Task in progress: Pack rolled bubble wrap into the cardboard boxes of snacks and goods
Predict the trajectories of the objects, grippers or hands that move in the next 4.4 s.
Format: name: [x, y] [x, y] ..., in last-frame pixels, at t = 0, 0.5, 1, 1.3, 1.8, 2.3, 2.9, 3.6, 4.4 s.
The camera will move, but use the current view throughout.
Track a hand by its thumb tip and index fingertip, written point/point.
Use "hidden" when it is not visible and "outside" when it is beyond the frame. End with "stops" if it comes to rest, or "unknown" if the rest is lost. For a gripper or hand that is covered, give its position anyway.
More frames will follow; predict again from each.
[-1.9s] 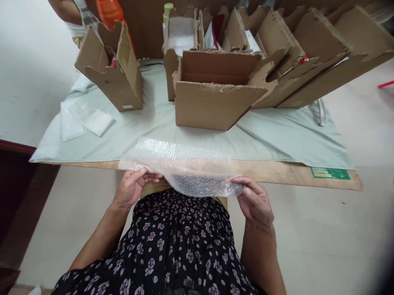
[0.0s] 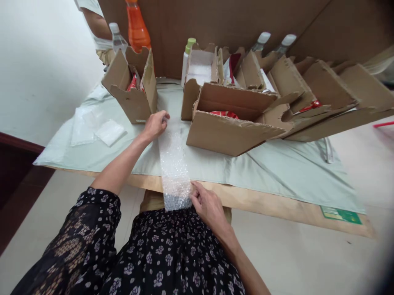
bubble wrap sheet: [174, 166] [173, 162] [173, 150] [175, 148] [174, 149] [172, 149] [172, 155] [171, 156] [171, 161]
left hand: [163, 123]/[169, 117] [168, 177]/[173, 174] [164, 177]/[166, 159] [164, 162]/[165, 162] [160, 165]/[160, 156] [160, 168]/[159, 156] [164, 174]/[167, 173] [164, 174]/[166, 169] [166, 176]/[168, 168]
right hand: [193, 194]/[188, 183] [188, 196]/[182, 186] [188, 171]/[186, 174] [182, 168]/[185, 159] [185, 167]/[184, 157] [181, 174]/[178, 165] [181, 171]/[176, 171] stops

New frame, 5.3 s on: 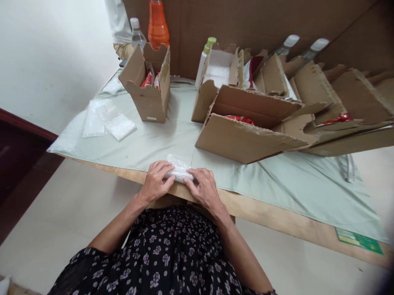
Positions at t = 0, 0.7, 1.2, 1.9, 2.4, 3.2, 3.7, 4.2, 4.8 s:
bubble wrap sheet: [179, 170] [178, 167] [189, 182] [207, 194] [290, 191] [334, 122] [264, 133] [266, 133] [269, 134]
left hand: [173, 174]/[175, 169] [173, 167]/[166, 153] [190, 186]/[186, 160] [201, 199]/[209, 188] [203, 172]/[207, 168] [203, 174]/[209, 172] [205, 173]/[210, 170] [203, 172]/[209, 167] [218, 152]/[211, 135]
right hand: [185, 178]/[184, 173] [187, 173]/[186, 171] [188, 184]/[190, 170] [210, 199]/[210, 194] [305, 194]/[301, 193] [347, 126]/[365, 120] [274, 126]/[275, 130] unknown

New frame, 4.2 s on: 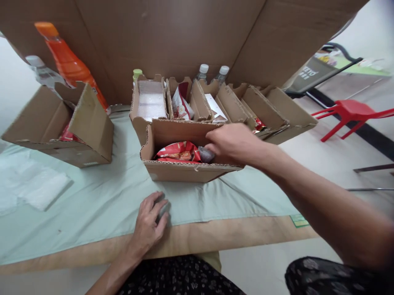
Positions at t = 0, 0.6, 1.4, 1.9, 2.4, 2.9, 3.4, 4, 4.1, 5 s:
cardboard box with red snack bags: [190, 156] [189, 157] [170, 188] [134, 175] [123, 165] [110, 145] [110, 132] [113, 116] stops
left hand: [161, 210]/[166, 201] [167, 187]/[158, 166] [140, 217]/[129, 191] [108, 184]/[95, 167] [100, 181]/[99, 158] [92, 161]/[103, 148] [108, 163]/[110, 158] [114, 147]/[117, 156] [123, 146]/[126, 154] [62, 140]/[61, 127]

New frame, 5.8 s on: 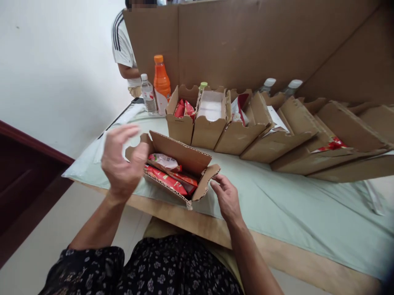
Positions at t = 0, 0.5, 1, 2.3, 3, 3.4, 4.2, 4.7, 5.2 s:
cardboard box with red and white snack packets: [172, 170] [192, 172] [266, 168] hidden [242, 162] [242, 160] stops
bubble wrap sheet: [126, 155] [126, 155] [126, 155] [169, 171] [178, 179] [179, 186] [183, 192] [185, 194] [193, 193]
left hand: [147, 147]/[146, 135] [148, 159]/[162, 157] [190, 165]/[196, 165] [181, 187]/[183, 187] [180, 190]/[181, 188] [181, 193]/[186, 187] [185, 193]/[189, 193] [185, 191]/[188, 190] [189, 191]/[192, 195]
right hand: [209, 179]/[208, 173] [220, 188]/[218, 176] [264, 191]/[264, 194] unknown

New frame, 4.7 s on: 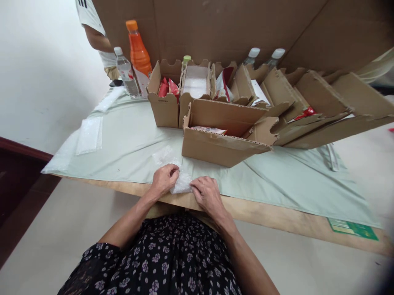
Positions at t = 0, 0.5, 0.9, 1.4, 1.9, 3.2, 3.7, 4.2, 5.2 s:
bubble wrap sheet: [177, 175] [185, 173] [177, 170] [188, 177] [187, 178] [197, 176] [200, 175] [210, 171] [217, 176]
left hand: [176, 172]/[179, 170] [179, 171]/[183, 174] [180, 175]/[185, 172] [179, 174]/[184, 173] [174, 171]/[179, 170] [166, 164]/[167, 158] [166, 167]/[171, 164] [181, 167]/[185, 162] [166, 164]/[170, 166]
right hand: [193, 185]/[188, 185] [214, 183]/[210, 181] [188, 185]/[184, 176] [220, 183]/[216, 180] [209, 190]/[207, 187] [227, 176]/[227, 170] [233, 174]/[228, 172] [240, 175]/[233, 172] [260, 191]/[260, 188]

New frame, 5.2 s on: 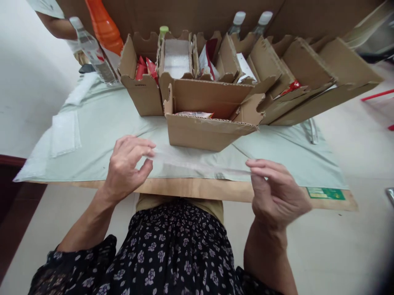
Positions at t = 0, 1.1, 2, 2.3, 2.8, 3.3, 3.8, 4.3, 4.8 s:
bubble wrap sheet: [200, 164] [182, 178] [181, 180] [180, 177] [182, 175] [179, 172] [181, 171] stops
left hand: [150, 156]/[154, 158] [146, 186]/[152, 187] [144, 187]/[148, 187] [144, 177]/[145, 178] [146, 171]/[147, 171] [146, 171]/[146, 174] [148, 169]/[148, 172] [148, 165]/[148, 168] [150, 164]/[151, 167]
right hand: [247, 173]/[247, 170] [216, 172]/[215, 164] [218, 195]/[219, 178] [210, 198]/[209, 179] [207, 206]/[204, 190] [209, 197]/[202, 193] [208, 185]/[205, 187] [209, 182]/[212, 190] [209, 180]/[211, 188]

